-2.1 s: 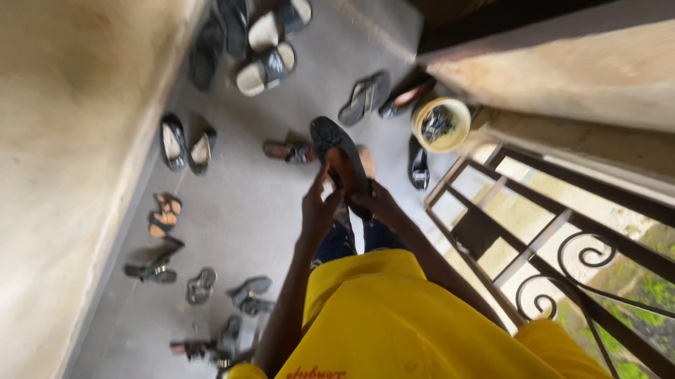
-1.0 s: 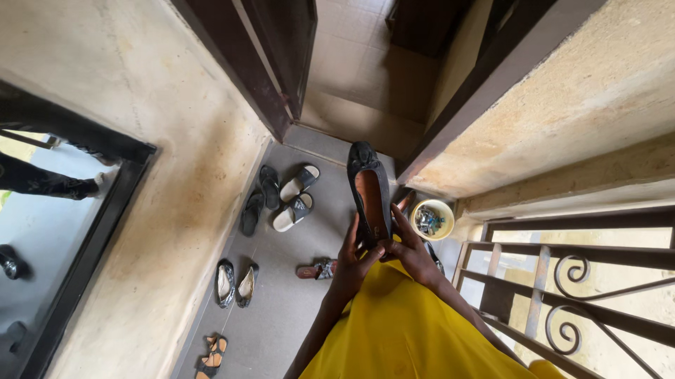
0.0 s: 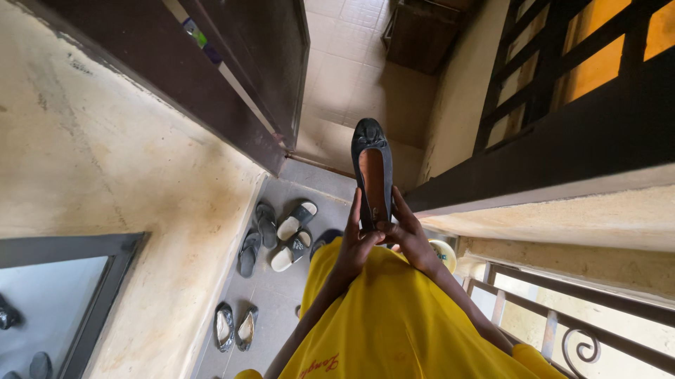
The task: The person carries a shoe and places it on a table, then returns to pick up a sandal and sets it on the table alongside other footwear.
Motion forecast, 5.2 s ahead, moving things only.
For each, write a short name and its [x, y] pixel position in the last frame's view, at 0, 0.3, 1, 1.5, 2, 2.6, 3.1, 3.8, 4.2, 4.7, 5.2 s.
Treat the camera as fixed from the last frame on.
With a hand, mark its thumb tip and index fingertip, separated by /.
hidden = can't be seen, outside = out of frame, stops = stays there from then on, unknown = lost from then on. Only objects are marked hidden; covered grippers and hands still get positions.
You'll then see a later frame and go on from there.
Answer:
black ballet flat with bow: [372, 174] [363, 142] [336, 69] [343, 52] [366, 22] outside outside outside outside outside outside
left hand: [377, 236]/[358, 192] [364, 200]/[348, 159] [324, 119]/[322, 82] [336, 104]/[332, 73] [360, 63]/[350, 37] [396, 22]/outside outside outside outside outside outside
right hand: [384, 227]/[393, 188] [371, 190]/[384, 157] [332, 105]/[352, 83] [335, 91]/[357, 64] [363, 55]/[379, 37] [400, 26]/[412, 9] outside outside outside outside outside

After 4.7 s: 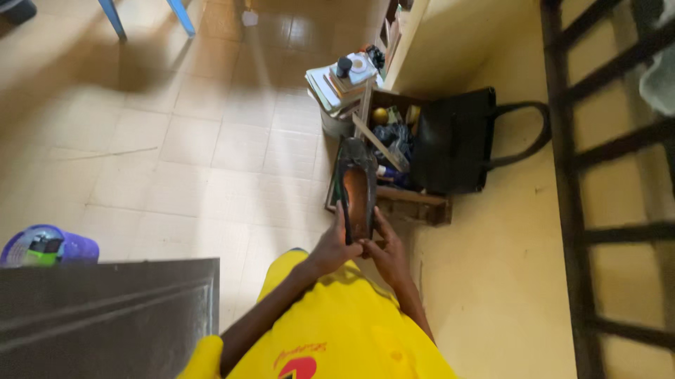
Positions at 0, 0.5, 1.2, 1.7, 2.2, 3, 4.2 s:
black ballet flat with bow: [356, 191] [299, 132] [249, 65] outside outside outside outside
left hand: [359, 248]/[332, 203] [303, 177]/[285, 143] [252, 100]/[237, 77] [253, 32]/[238, 12] [256, 5]/outside outside outside
right hand: [363, 242]/[377, 209] [310, 177]/[321, 148] [258, 102]/[270, 82] [260, 35]/[269, 18] [257, 4]/outside outside outside

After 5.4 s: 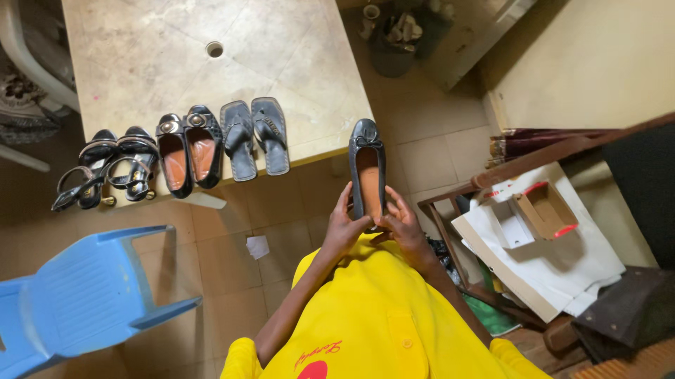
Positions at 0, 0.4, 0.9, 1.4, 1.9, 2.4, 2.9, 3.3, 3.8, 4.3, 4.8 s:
black ballet flat with bow: [367, 173] [351, 132] [359, 105] [360, 103] [362, 102] [362, 103] [361, 107] [361, 107] [361, 107] hidden hidden
left hand: [371, 219]/[351, 182] [362, 175]/[338, 146] [366, 133]/[347, 118] [369, 124]/[349, 108] [368, 119]/[348, 106] [338, 129]/[318, 129] [312, 177]/[274, 187] [307, 254]/[275, 273] [302, 332]/[277, 365] outside outside
right hand: [382, 216]/[386, 191] [369, 170]/[374, 146] [374, 135]/[373, 123] [376, 132]/[375, 121] [378, 132]/[379, 124] [366, 123]/[378, 99] [312, 169]/[283, 142] [308, 249]/[271, 229] [301, 327]/[263, 326] outside outside

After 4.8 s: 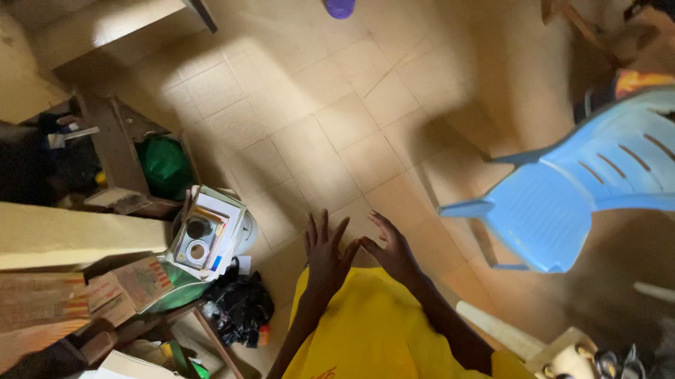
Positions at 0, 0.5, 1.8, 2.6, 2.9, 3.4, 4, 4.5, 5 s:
left hand: [359, 241]/[348, 218] [327, 171]/[316, 148] [186, 28]/[150, 2] outside outside outside outside outside outside
right hand: [362, 240]/[369, 214] [330, 172]/[334, 143] [186, 28]/[177, 7] outside outside outside outside outside outside

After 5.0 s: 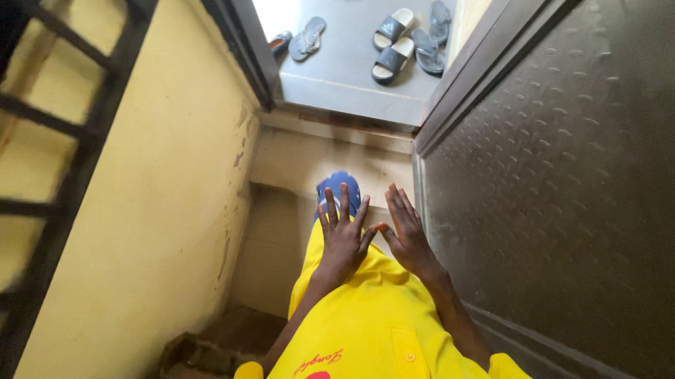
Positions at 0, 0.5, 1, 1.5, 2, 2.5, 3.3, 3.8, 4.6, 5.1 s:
black ballet flat with bow: [277, 44] [277, 44] [277, 44] [277, 44] [277, 44] [277, 44] [277, 44] [277, 44] [277, 44] [286, 1]
left hand: [377, 228]/[366, 199] [364, 142]/[359, 116] [323, 7]/outside outside outside outside outside [280, 22]/[272, 25] [273, 49]/[270, 52] [282, 2]/outside
right hand: [377, 228]/[389, 193] [367, 141]/[380, 114] outside outside outside outside outside [280, 12]/[288, 19] [272, 40]/[279, 51] [293, 13]/[296, 28]

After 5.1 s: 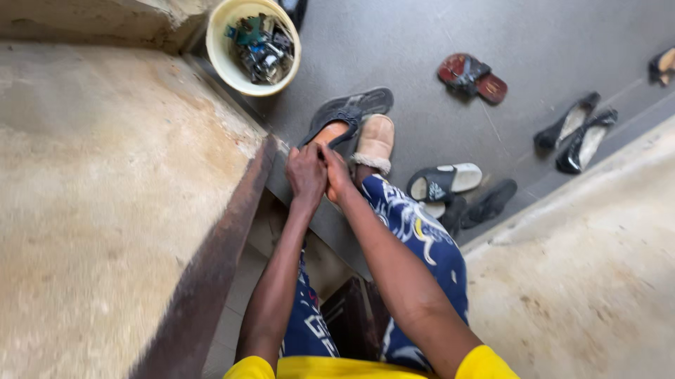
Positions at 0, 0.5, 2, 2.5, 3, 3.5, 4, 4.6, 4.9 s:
black ballet flat with bow: [331, 131] [349, 203] outside outside outside outside outside outside outside
left hand: [315, 157]/[315, 148] [330, 263]/[327, 255] outside outside outside outside outside outside outside
right hand: [329, 146]/[322, 149] [335, 223]/[337, 222] outside outside outside outside outside outside outside

